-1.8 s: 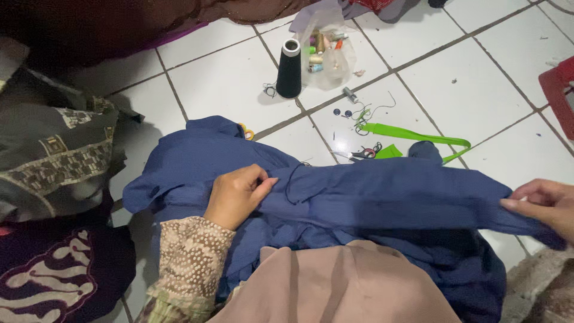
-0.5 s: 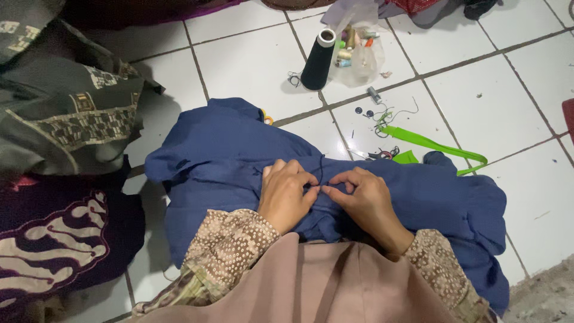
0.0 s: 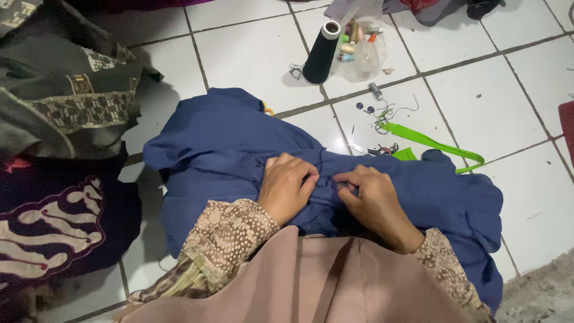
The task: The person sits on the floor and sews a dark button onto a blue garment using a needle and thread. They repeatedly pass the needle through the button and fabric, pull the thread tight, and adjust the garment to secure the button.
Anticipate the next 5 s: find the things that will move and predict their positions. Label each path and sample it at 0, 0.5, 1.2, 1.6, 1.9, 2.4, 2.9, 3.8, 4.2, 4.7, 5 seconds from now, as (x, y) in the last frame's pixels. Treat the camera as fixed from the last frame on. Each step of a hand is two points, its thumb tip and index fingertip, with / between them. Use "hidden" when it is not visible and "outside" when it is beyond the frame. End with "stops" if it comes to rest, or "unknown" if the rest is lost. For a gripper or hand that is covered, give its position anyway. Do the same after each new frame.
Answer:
needle with dark thread: (323, 178) (322, 177) (324, 178) (327, 177) (328, 178) (328, 178) (329, 180) (334, 179) stops
left hand: (316, 177)/(313, 177) (315, 175)/(313, 174) (319, 176)/(318, 176) (322, 181)/(324, 168) (321, 181)/(323, 166) (321, 181)/(322, 169) (323, 181)/(322, 176) (316, 188)/(311, 188) (310, 190)/(305, 190) (330, 189)/(326, 184) (329, 180)/(331, 178)
right hand: (340, 188)/(335, 180) (327, 187)/(331, 181) (327, 185)/(329, 182) (329, 187)/(333, 182) (332, 187)/(336, 181) (330, 183)/(335, 176) (335, 185)/(338, 185) (338, 181)/(338, 174) (338, 182)/(341, 178) (331, 192)/(329, 182) (333, 202)/(331, 193)

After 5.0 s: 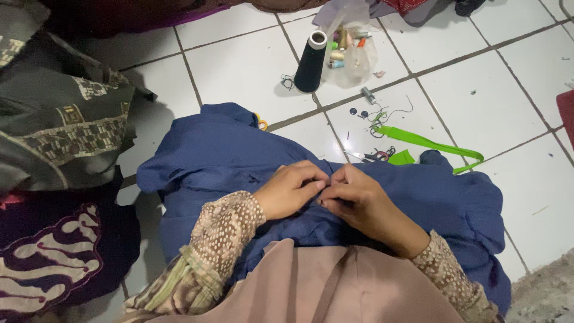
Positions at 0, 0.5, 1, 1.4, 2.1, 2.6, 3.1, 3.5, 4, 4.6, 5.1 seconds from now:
blue buttoned garment: (317, 205) (318, 205) (317, 207) (318, 206) (320, 204) (320, 204) (320, 204) (321, 203) (320, 202) (319, 199) (322, 189)
needle with dark thread: (326, 187) (328, 189) (327, 193) (323, 190) (321, 189) (323, 188) (325, 189) (329, 187) (329, 189) (329, 183) (324, 173)
left hand: (321, 185)/(323, 182) (322, 191)/(322, 190) (326, 201)/(323, 198) (318, 196)/(316, 190) (315, 194)/(312, 190) (316, 192)/(314, 187) (321, 194)/(315, 190) (314, 194)/(308, 193) (306, 194)/(303, 193) (322, 194)/(317, 193) (320, 185)/(315, 186)
right hand: (326, 207)/(322, 198) (330, 210)/(326, 203) (332, 215)/(329, 206) (327, 199)/(329, 191) (328, 193)/(329, 189) (329, 195)/(330, 196) (331, 192)/(329, 194) (334, 189)/(335, 181) (333, 192)/(335, 186) (341, 176)/(342, 168) (373, 163)/(376, 155)

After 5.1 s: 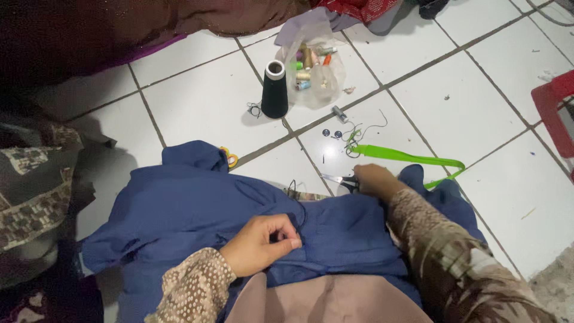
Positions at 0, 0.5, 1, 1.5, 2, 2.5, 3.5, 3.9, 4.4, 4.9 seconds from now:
needle with dark thread: (300, 229) (302, 223) (299, 216) (300, 218) (302, 221) (296, 209) (305, 199) (336, 197) (379, 206) (411, 214)
small black-handled scissors: (346, 181) (344, 176) (366, 217) (337, 238) (332, 237) (364, 161) (355, 175) (351, 181) stops
left hand: (297, 245)/(292, 245) (300, 236)/(293, 234) (300, 221)/(296, 214) (301, 222)/(295, 217) (301, 222)/(295, 219) (295, 213)/(289, 210) (286, 206)/(279, 203) (283, 204)/(279, 201) (269, 201)/(268, 197) (276, 214)/(275, 211)
right hand: (359, 189)/(361, 179) (353, 181)/(352, 173) (374, 245)/(370, 209) (347, 275)/(351, 235) (344, 267)/(342, 233) (369, 188)/(378, 160) (324, 209)/(323, 207) (413, 195)/(402, 199) (491, 215)/(484, 221) (570, 215)/(568, 232)

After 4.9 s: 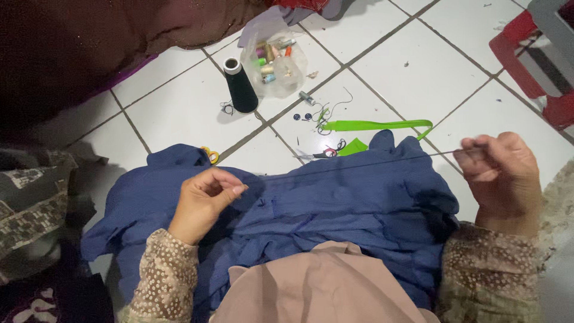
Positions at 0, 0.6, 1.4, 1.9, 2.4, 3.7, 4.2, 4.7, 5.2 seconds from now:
blue buttoned garment: (275, 219) (275, 219) (281, 215) (278, 207) (267, 215) (266, 218) (264, 218) stops
needle with dark thread: (354, 167) (497, 177) hidden hidden hidden hidden hidden hidden hidden
left hand: (240, 188)/(238, 186) (241, 183)/(241, 172) (247, 212)/(245, 200) (170, 206)/(169, 201) (90, 231)/(96, 235) (128, 231)/(138, 211) (262, 246)/(272, 221) (315, 246)/(328, 230) (366, 216)/(374, 215)
right hand: (496, 140)/(497, 156) (474, 128)/(471, 133) (371, 193)/(379, 187) (384, 184)/(390, 176) (397, 173)/(399, 165) (414, 186)/(411, 179) (412, 175)/(418, 169) (379, 193)/(402, 187) (389, 177)/(389, 185)

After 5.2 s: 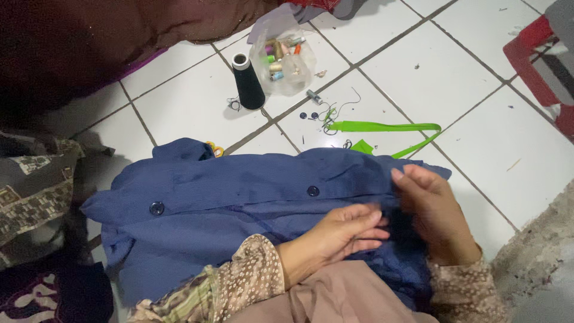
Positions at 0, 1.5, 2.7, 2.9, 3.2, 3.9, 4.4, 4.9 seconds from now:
left hand: (374, 215)/(382, 215) (346, 185)/(337, 199) (360, 202)/(357, 191) (357, 199)/(350, 184) (348, 196)/(351, 179) (352, 199)/(353, 192) (357, 199)/(354, 194) (344, 188)/(346, 190)
right hand: (398, 176)/(398, 185) (370, 209)/(373, 177) (374, 201)/(367, 194) (370, 199)/(371, 198) (373, 196)/(366, 197) (371, 190)/(361, 188) (367, 190)/(358, 191) (368, 186)/(358, 186)

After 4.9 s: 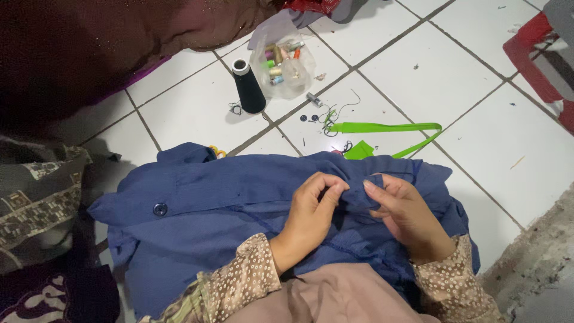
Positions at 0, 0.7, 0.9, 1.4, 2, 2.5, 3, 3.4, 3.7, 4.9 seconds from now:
blue buttoned garment: (276, 211) (276, 211) (276, 211) (276, 211) (276, 212) (275, 212) (274, 212) (276, 211) (275, 211) (249, 219)
needle with dark thread: (347, 187) (356, 193) (355, 194) (348, 191) (353, 208) (356, 200) (355, 194) (357, 195) (354, 196) hidden
left hand: (342, 187)/(344, 189) (351, 200)/(349, 196) (352, 200)/(349, 195) (346, 194)/(342, 190) (344, 191)/(340, 204) (343, 192)/(333, 201) (346, 196)/(336, 207) (350, 201)/(341, 211) (350, 199)/(340, 211) (229, 182)/(227, 171)
right hand: (367, 185)/(357, 185) (366, 191)/(358, 193) (364, 191)/(357, 195) (365, 190)/(354, 191) (360, 220)/(358, 206) (363, 207)/(365, 197) stops

